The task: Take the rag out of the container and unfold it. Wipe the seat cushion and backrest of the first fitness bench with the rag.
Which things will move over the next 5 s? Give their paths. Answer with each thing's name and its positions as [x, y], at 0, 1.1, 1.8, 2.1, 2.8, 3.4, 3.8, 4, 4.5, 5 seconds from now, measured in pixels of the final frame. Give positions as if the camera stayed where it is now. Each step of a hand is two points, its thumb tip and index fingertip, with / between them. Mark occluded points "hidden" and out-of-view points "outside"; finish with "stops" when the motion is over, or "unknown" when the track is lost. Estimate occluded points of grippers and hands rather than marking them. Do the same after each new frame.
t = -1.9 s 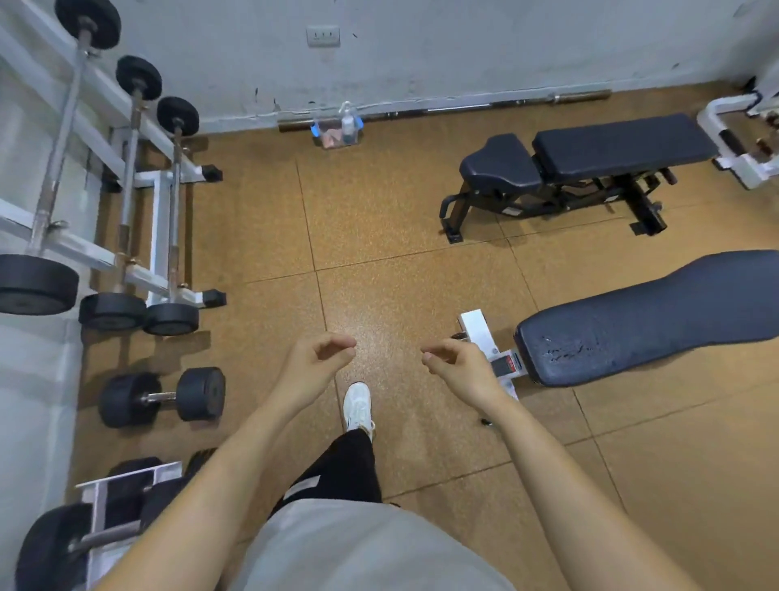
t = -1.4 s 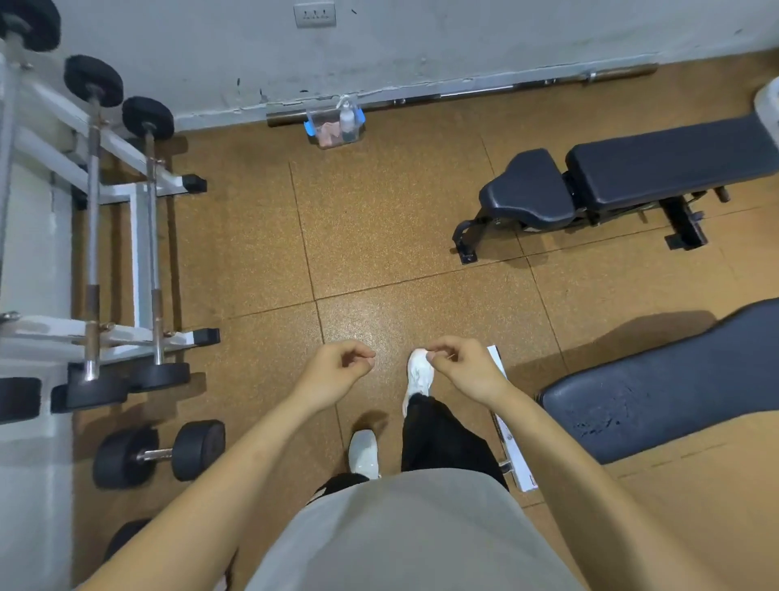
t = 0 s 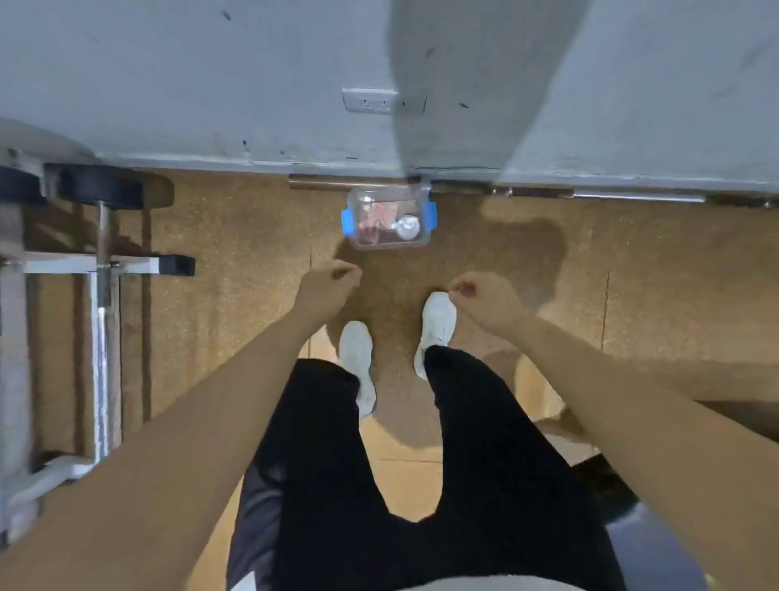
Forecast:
pink and white striped rag: [377, 218] [384, 211] [366, 237] [379, 252] outside outside outside outside outside [650, 536]
left hand: [360, 274]/[365, 277] [387, 233]/[385, 215] [362, 248]/[362, 233] [390, 267]/[382, 233] outside outside outside outside outside [723, 509]/[722, 512]
right hand: [452, 295]/[450, 293] [411, 188]/[412, 190] [381, 247]/[387, 227] [390, 260]/[390, 255] outside outside outside outside outside [689, 531]/[689, 555]

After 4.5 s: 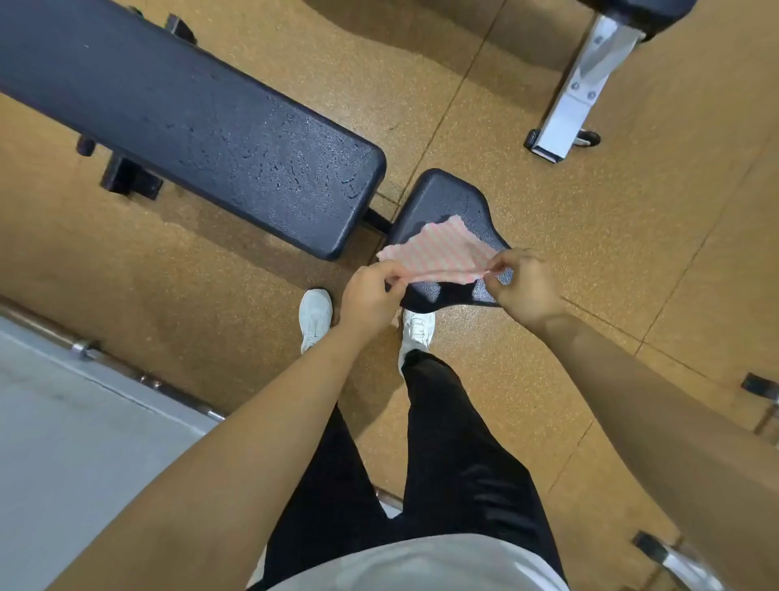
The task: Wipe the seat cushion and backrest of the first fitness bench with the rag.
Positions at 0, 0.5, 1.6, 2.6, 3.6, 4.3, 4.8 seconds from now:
pink and white striped rag: [441, 253] [441, 263] [435, 267] [434, 220] [451, 193] [502, 263] [503, 287]
left hand: [404, 281]/[409, 279] [377, 280]/[370, 259] [379, 279]/[375, 265] [388, 280]/[375, 267] [388, 278]/[375, 265] [392, 276]/[375, 265] [440, 299]/[438, 288]
right hand: [488, 280]/[487, 275] [420, 281]/[426, 250] [399, 298]/[403, 264] [396, 246]/[400, 213] [440, 190]/[453, 180] [492, 263]/[523, 250] [515, 288]/[509, 293]

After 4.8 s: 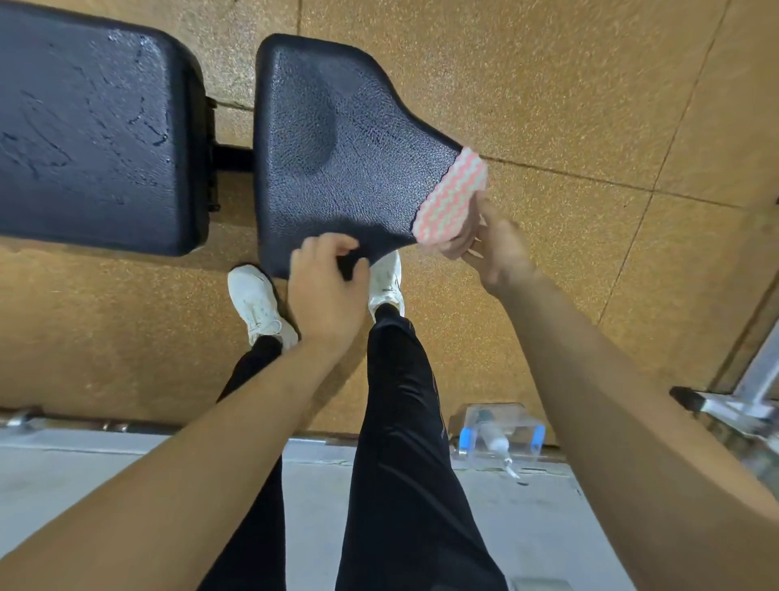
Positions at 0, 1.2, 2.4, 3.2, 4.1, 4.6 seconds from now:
pink and white striped rag: [452, 203] [383, 237] [290, 250] [293, 117] [219, 210] outside
left hand: [360, 260]/[351, 244] [372, 251]/[387, 279] [279, 228]/[266, 232] [292, 69]/[272, 33] [240, 201]/[239, 187] outside
right hand: [469, 199]/[463, 208] [431, 219]/[463, 226] [393, 229]/[385, 177] [393, 231]/[383, 177] [258, 230]/[261, 229] [23, 75]/[2, 70]

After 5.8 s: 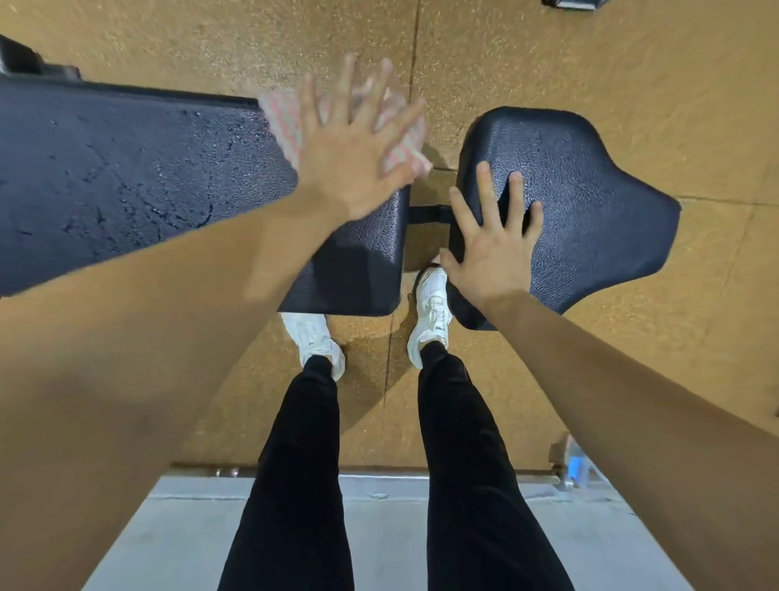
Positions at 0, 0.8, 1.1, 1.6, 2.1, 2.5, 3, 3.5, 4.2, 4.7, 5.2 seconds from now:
pink and white striped rag: [341, 132] [310, 238] [221, 136] [214, 191] [155, 162] [156, 141] [172, 227] [103, 139] [30, 179] [2, 195] outside
left hand: [422, 160]/[416, 96] [348, 284]/[344, 233] [275, 177]/[258, 113] [263, 250]/[252, 191] [211, 206]/[198, 142] [211, 174]/[182, 114] [163, 283]/[149, 225] [55, 276]/[11, 223] outside outside outside
right hand: [448, 251]/[462, 191] [410, 242]/[427, 181] [348, 211]/[375, 154] [332, 214]/[362, 155] [331, 212]/[363, 155] [332, 211]/[364, 156] [202, 279]/[194, 233] [53, 162]/[57, 84] [14, 225]/outside outside outside

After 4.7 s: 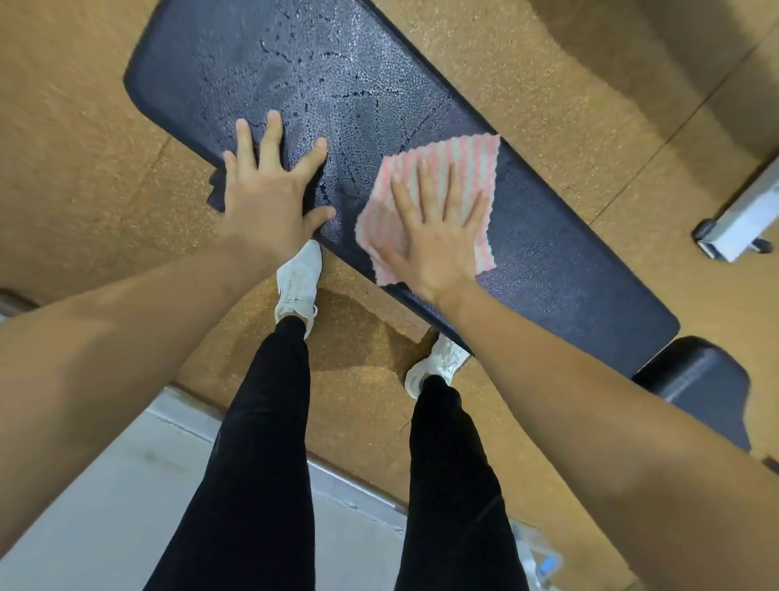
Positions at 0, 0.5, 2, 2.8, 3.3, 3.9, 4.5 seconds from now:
pink and white striped rag: [430, 207] [444, 173] [338, 131] outside [213, 89] [199, 50] outside
left hand: [330, 210]/[318, 141] [331, 207]/[316, 140] [244, 127]/[220, 57] [206, 139]/[159, 97] [130, 167]/[125, 153] [173, 72]/[151, 28] outside
right hand: [378, 238]/[402, 180] [398, 176]/[438, 120] [284, 177]/[294, 102] outside [215, 194]/[167, 144] outside outside

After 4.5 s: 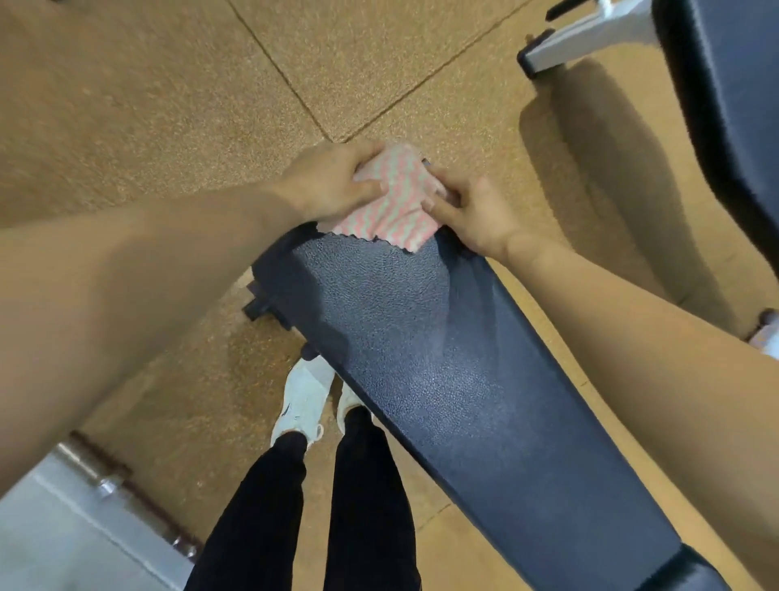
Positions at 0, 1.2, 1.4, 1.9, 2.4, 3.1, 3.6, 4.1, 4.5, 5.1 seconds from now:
pink and white striped rag: [389, 201] [535, 370] [562, 403] [605, 468] [651, 532] [625, 588] outside outside outside outside
left hand: [387, 185]/[383, 144] [551, 363]/[544, 330] [578, 401]/[567, 366] [624, 468]/[602, 432] [661, 525]/[641, 502] outside/[643, 579] outside outside outside [536, 590]/[527, 588]
right hand: [422, 202]/[423, 178] [571, 394]/[573, 396] [595, 425]/[598, 429] [646, 492]/[642, 480] [688, 562]/[677, 556] outside outside outside outside outside/[528, 580]

